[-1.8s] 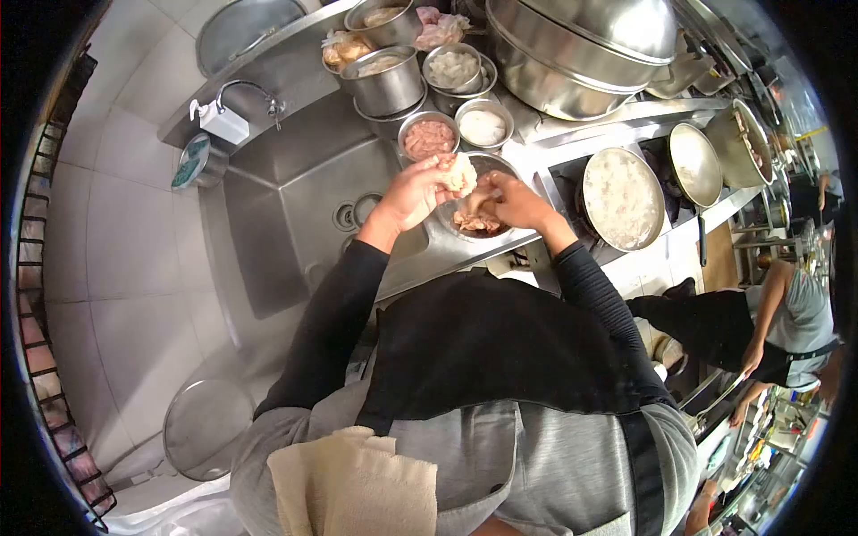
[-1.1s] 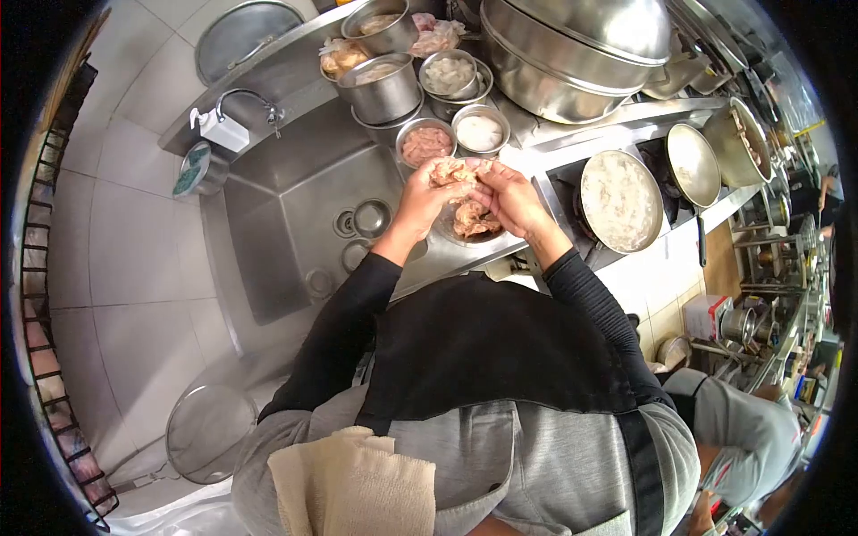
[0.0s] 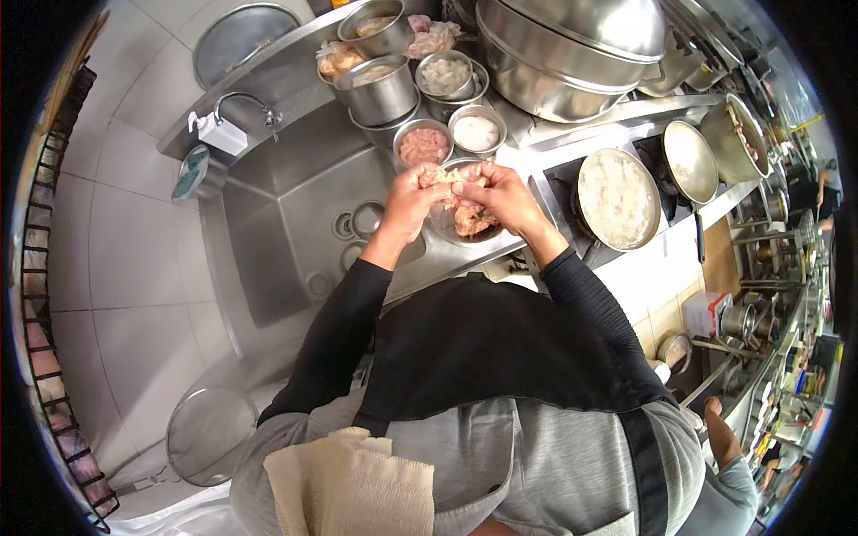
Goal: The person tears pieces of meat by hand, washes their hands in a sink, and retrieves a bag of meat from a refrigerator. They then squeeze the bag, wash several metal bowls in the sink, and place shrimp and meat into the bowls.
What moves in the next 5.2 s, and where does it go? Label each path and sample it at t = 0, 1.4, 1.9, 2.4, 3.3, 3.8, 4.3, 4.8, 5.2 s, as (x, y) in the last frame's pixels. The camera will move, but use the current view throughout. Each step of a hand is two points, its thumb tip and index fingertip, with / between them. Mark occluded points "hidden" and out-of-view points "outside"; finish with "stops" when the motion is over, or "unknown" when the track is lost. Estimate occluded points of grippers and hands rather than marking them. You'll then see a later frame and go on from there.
small piece of raw meat: (441, 176) (463, 192) (459, 178) (435, 192) hidden hidden hidden hidden hidden
left hand: (446, 186)/(447, 175) (442, 186)/(448, 175) (459, 179)/(456, 173) (417, 173)/(429, 175) (414, 186)/(418, 179) (440, 173)/(442, 186) (445, 191)/(445, 172) (471, 194)/(468, 189) (375, 197)/(377, 198)
right hand: (460, 187)/(460, 182) (621, 215)/(632, 211) (462, 199)/(458, 173) (511, 162)/(503, 171) (555, 178)/(558, 181) (626, 193)/(623, 194) (614, 221)/(624, 210) (469, 212)/(473, 180) (597, 198)/(598, 206)

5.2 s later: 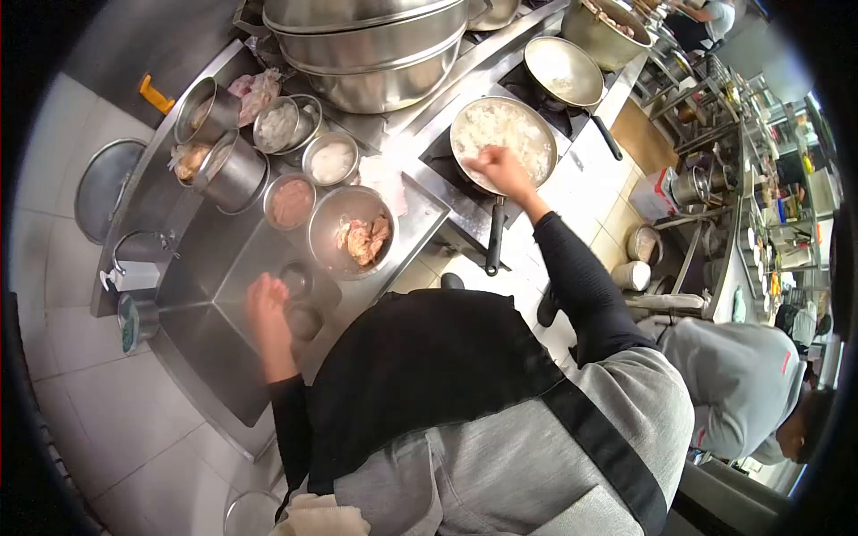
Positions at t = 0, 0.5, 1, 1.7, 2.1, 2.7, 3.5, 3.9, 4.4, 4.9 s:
large piece of raw meat: (365, 240) (365, 240) (359, 247) (352, 241) (347, 249) (345, 244) (325, 250) (331, 239) (328, 249) (319, 237)
left hand: (263, 279)/(267, 278) (320, 257)/(316, 251) (321, 254)/(315, 248) (312, 264)/(307, 260) (315, 268)/(310, 264) (315, 268)/(313, 265) (331, 257)/(309, 234) (326, 237)/(322, 221) (321, 241)/(326, 234) (314, 247)/(311, 237)
right hand: (468, 163)/(476, 168) (432, 142)/(433, 140) (329, 248)/(331, 240) (370, 231)/(369, 229) (355, 233)/(352, 229) (352, 241)/(354, 240) (326, 237)/(327, 238) (322, 212)/(324, 211) (321, 213)/(331, 207) (342, 219)/(339, 215)

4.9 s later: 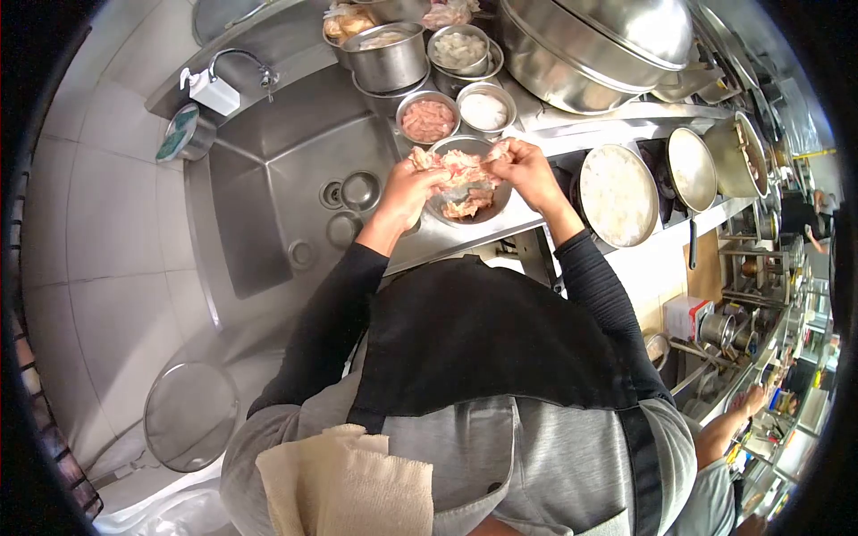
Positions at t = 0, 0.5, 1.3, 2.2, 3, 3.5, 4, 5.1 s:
large piece of raw meat: (453, 166) (451, 161) (450, 163) (467, 161) (456, 188) stops
left hand: (444, 171)/(445, 161) (449, 168)/(453, 156) (428, 166)/(432, 158) (461, 158)/(463, 151) (439, 148)/(442, 144) (433, 147)/(432, 144) (482, 195)/(480, 189) (446, 162)/(446, 150)
right hand: (489, 165)/(488, 161) (474, 162)/(474, 158) (488, 164)/(482, 160) (493, 154)/(484, 137) (525, 115)/(536, 136) (509, 141)/(500, 130) (634, 175)/(625, 171) (542, 187)/(540, 181)

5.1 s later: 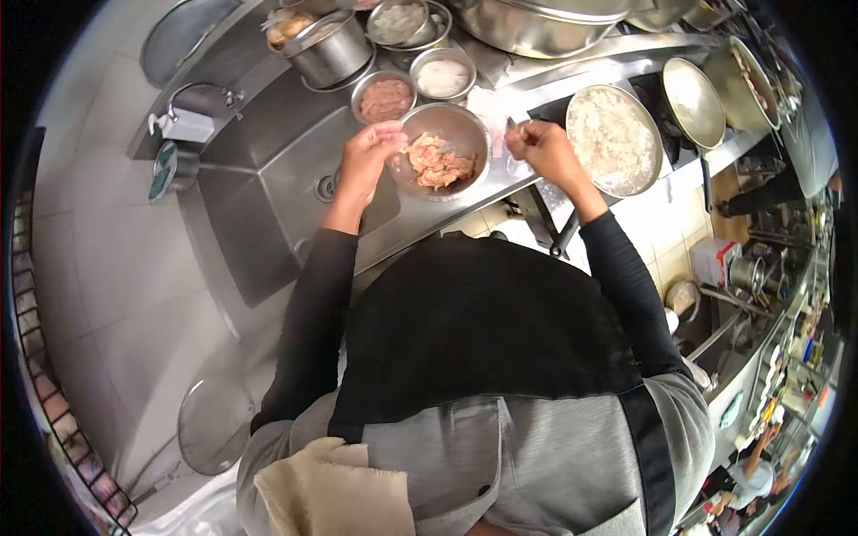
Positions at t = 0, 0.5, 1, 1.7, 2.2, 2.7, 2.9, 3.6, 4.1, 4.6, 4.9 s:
left hand: (400, 142)/(400, 129) (421, 146)/(416, 133) (257, 139)/(256, 138) (210, 137)/(214, 140) (205, 148)/(211, 146) (183, 135)/(193, 120) (199, 128)/(212, 120) (218, 150)/(218, 147) (212, 124)/(210, 129) (229, 137)/(234, 137) (201, 138)/(204, 133)
right hand: (513, 146)/(511, 140) (424, 158)/(432, 143) (438, 155)/(451, 152) (198, 139)/(195, 140) (180, 142)/(187, 135) (199, 142)/(197, 138) (187, 132)/(187, 134) (184, 149)/(188, 147) (288, 170)/(301, 177) (329, 221)/(321, 207) (330, 213)/(323, 199)

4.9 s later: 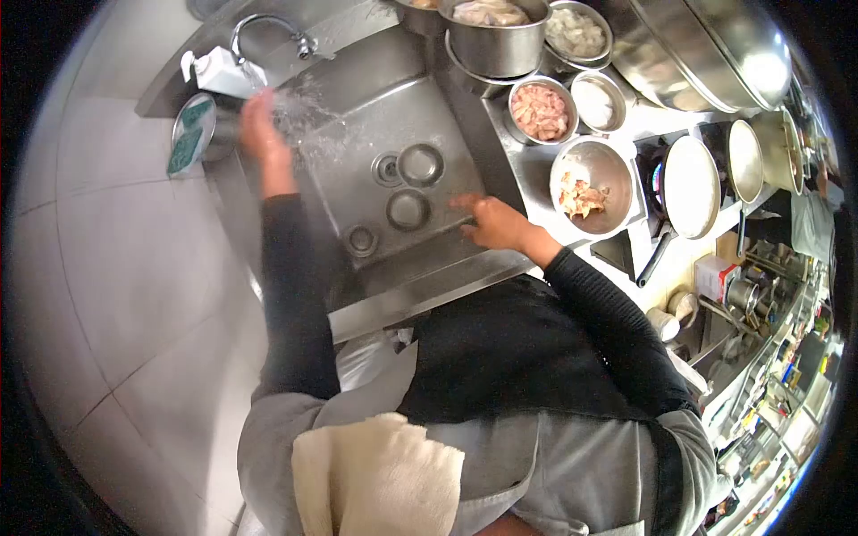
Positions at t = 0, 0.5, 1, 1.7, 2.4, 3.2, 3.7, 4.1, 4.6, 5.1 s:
curved chrome faucet: (261, 19) (274, 18) hidden hidden hidden hidden hidden (308, 36) stops
white towel: hidden hidden hidden hidden (701, 380) (731, 382) (742, 409) stops
gray refrigerator door: hidden hidden hidden hidden (652, 526) (652, 526) (652, 526) (652, 526) (692, 527) outside
left hand: (269, 95)/(270, 88) (266, 14)/(268, 32) (293, 9)/(306, 1) (380, 211)/(363, 199) (745, 231)/(743, 207) (754, 349)/(752, 346) (726, 362)/(720, 364) (725, 342)/(722, 344) (717, 390)/(710, 394) (720, 422)/(712, 428)
right hand: (466, 226)/(453, 206) (473, 239)/(464, 217) (526, 234)/(525, 218) (630, 347)/(631, 341) (622, 373)/(623, 375) (710, 369)/(708, 363) (672, 414)/(662, 406) (681, 487)/(658, 484) (725, 442)/(711, 440) (699, 358)/(697, 353)

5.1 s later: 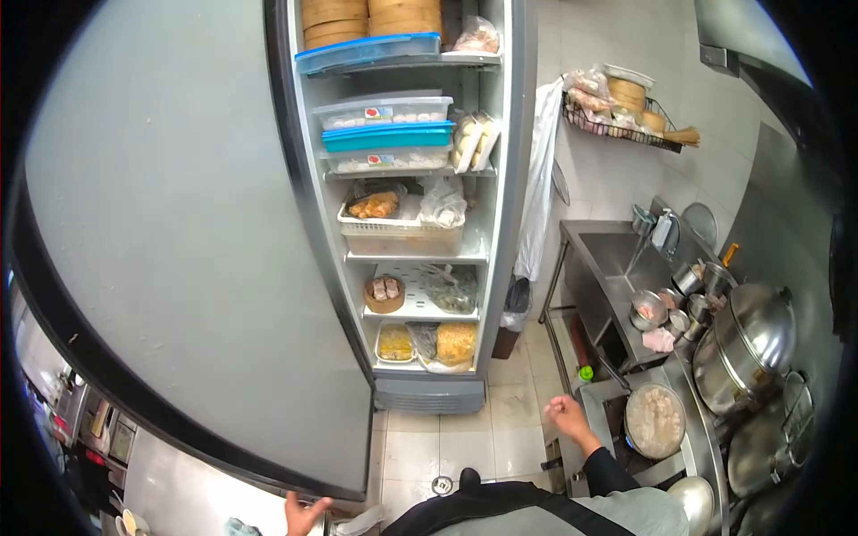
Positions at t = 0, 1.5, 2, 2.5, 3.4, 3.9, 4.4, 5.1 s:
gray refrigerator door: (188, 255) (233, 237) hidden hidden hidden hidden hidden hidden
clear plastic bag of meat: hidden hidden (585, 282) (625, 272) (616, 274) (620, 275) (625, 257) (633, 236)

